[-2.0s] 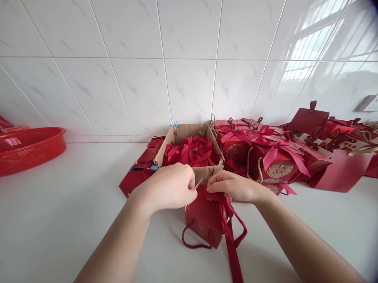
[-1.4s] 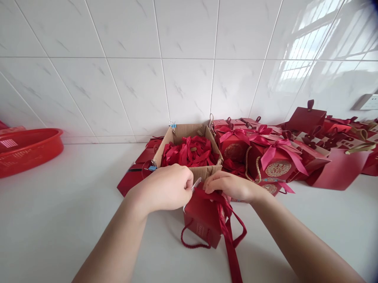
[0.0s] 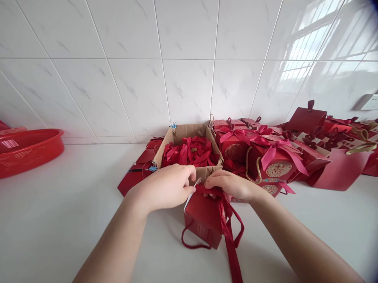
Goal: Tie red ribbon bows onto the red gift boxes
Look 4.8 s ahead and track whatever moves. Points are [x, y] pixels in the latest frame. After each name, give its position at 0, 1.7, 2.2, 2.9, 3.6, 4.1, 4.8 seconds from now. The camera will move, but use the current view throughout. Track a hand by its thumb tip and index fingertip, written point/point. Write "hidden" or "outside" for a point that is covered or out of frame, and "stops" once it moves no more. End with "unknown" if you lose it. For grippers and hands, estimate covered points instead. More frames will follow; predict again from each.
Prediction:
red satin ribbon: [225, 216] [203, 189] [197, 191] [206, 195] stops
left hand: [194, 189]/[193, 188] [145, 124]/[148, 129] [109, 129]/[111, 131] [168, 171]/[152, 175] [178, 197]/[175, 197] [176, 190]/[156, 187] [171, 190]/[154, 180]
right hand: [207, 187]/[219, 193] [238, 208]/[246, 207] unknown

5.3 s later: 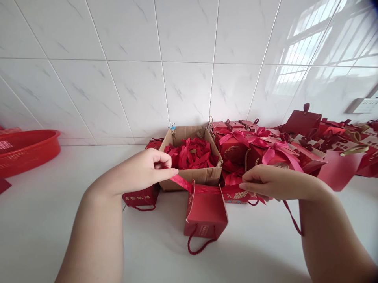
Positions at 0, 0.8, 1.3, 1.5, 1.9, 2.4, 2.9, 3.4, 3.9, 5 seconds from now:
red gift box with cord handles: [206, 212] [203, 218] [203, 218] [203, 218] [203, 218] [203, 218] [203, 218] [203, 218] [203, 218] [200, 224]
red satin ribbon: [206, 189] [204, 191] [200, 194] [198, 197] [193, 197] [197, 196] [198, 196] stops
left hand: [176, 172]/[156, 175] [184, 148]/[188, 163] [170, 137]/[197, 147] [183, 151]/[200, 131] [177, 145]/[187, 119] [177, 140]/[173, 115] [179, 142]/[179, 115] [180, 143]/[182, 111] [179, 145]/[184, 114] [182, 144]/[179, 105]
right hand: [239, 186]/[260, 192] [254, 150]/[253, 174] [257, 149]/[241, 140] [252, 149]/[237, 138] [248, 156]/[230, 142] [240, 148]/[240, 138] [242, 141]/[245, 125] [247, 137]/[246, 123] [251, 138]/[249, 124] [259, 133]/[256, 123]

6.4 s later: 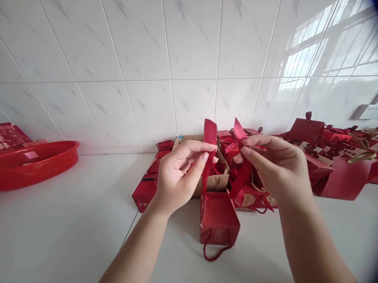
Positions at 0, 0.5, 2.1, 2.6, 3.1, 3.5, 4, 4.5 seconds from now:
red satin ribbon: [217, 182] [224, 160] [215, 171] [212, 167] [218, 186] [219, 202] stops
left hand: [209, 157]/[216, 153] [219, 161]/[213, 145] [218, 162]/[207, 180] [222, 171]/[205, 185] [169, 197]/[169, 186] [147, 226]/[150, 226] [169, 242]/[166, 247] [209, 207]/[213, 201]
right hand: [245, 151]/[245, 143] [228, 162]/[221, 148] [232, 167]/[217, 177] [231, 165]/[214, 160] [272, 184]/[263, 179] [291, 216]/[285, 215] [294, 217]/[291, 201] [236, 205]/[239, 213]

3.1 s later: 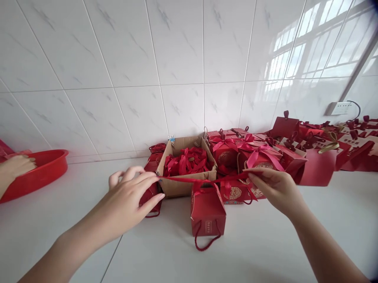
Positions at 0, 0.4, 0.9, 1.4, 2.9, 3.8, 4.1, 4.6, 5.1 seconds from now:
red gift box with cord handles: [208, 211] [208, 211] [208, 211] [208, 209] [207, 209] [210, 210] [211, 212] [213, 217] [212, 218]
red satin ribbon: [204, 182] [207, 197] [207, 198] [206, 199] [206, 199] [214, 202] [216, 205] [218, 197] [219, 200]
left hand: [160, 195]/[160, 185] [140, 225]/[143, 225] [161, 236]/[159, 241] [198, 202]/[201, 196] [196, 195]/[180, 204] [200, 201]/[193, 211] [197, 201]/[189, 200] [203, 201]/[204, 200] [217, 187]/[214, 186]
right hand: [249, 175]/[244, 172] [270, 203]/[266, 204] [268, 202]/[266, 189] [222, 198]/[225, 205] [219, 197]/[238, 199] [227, 196]/[237, 207] [229, 208]/[235, 214] [225, 197]/[214, 188] [217, 200]/[213, 191]

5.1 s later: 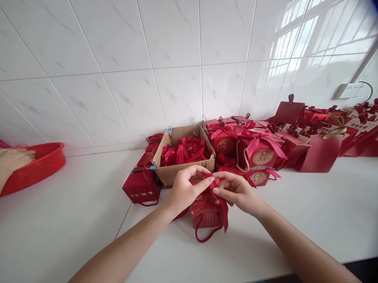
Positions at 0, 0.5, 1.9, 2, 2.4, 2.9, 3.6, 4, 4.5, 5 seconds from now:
red satin ribbon: [215, 189] [208, 189] [209, 190] [209, 189] [200, 187] [209, 180] [208, 185] stops
left hand: [213, 176]/[210, 175] [201, 171]/[197, 181] [199, 190]/[183, 196] [197, 190]/[181, 193] [201, 186]/[194, 204] [205, 166]/[210, 169] [205, 187]/[206, 187] [208, 194]/[208, 183] [208, 191]/[201, 193] [207, 193]/[203, 192]
right hand: [214, 189]/[209, 180] [211, 188]/[212, 190] [211, 185]/[218, 189] [211, 184]/[218, 188] [208, 185]/[207, 188] [207, 189]/[215, 200] [207, 186]/[210, 195] [206, 188]/[210, 193] [209, 186]/[218, 187] [209, 187]/[206, 187]

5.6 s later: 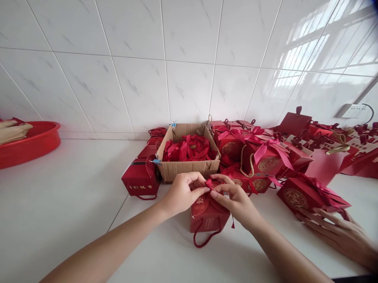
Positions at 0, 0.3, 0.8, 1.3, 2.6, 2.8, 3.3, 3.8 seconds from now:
red gift box with cord handles: [209, 211] [207, 214] [204, 218] [206, 220] [204, 217] [204, 217] [204, 217] [206, 218]
red satin ribbon: [210, 186] [211, 189] [213, 195] [210, 201] [204, 206] [204, 206] [205, 210] [211, 203]
left hand: [210, 188]/[208, 190] [210, 185]/[206, 182] [210, 199]/[205, 198] [207, 201]/[206, 200] [200, 194]/[199, 197] [204, 197]/[199, 201] [206, 194]/[193, 196] [214, 194]/[196, 196]
right hand: [210, 191]/[209, 199] [211, 190]/[214, 206] [212, 192]/[210, 204] [230, 203]/[230, 206] [218, 212]/[200, 211] [218, 211]/[201, 214] [222, 212]/[201, 218] [223, 201]/[219, 196]

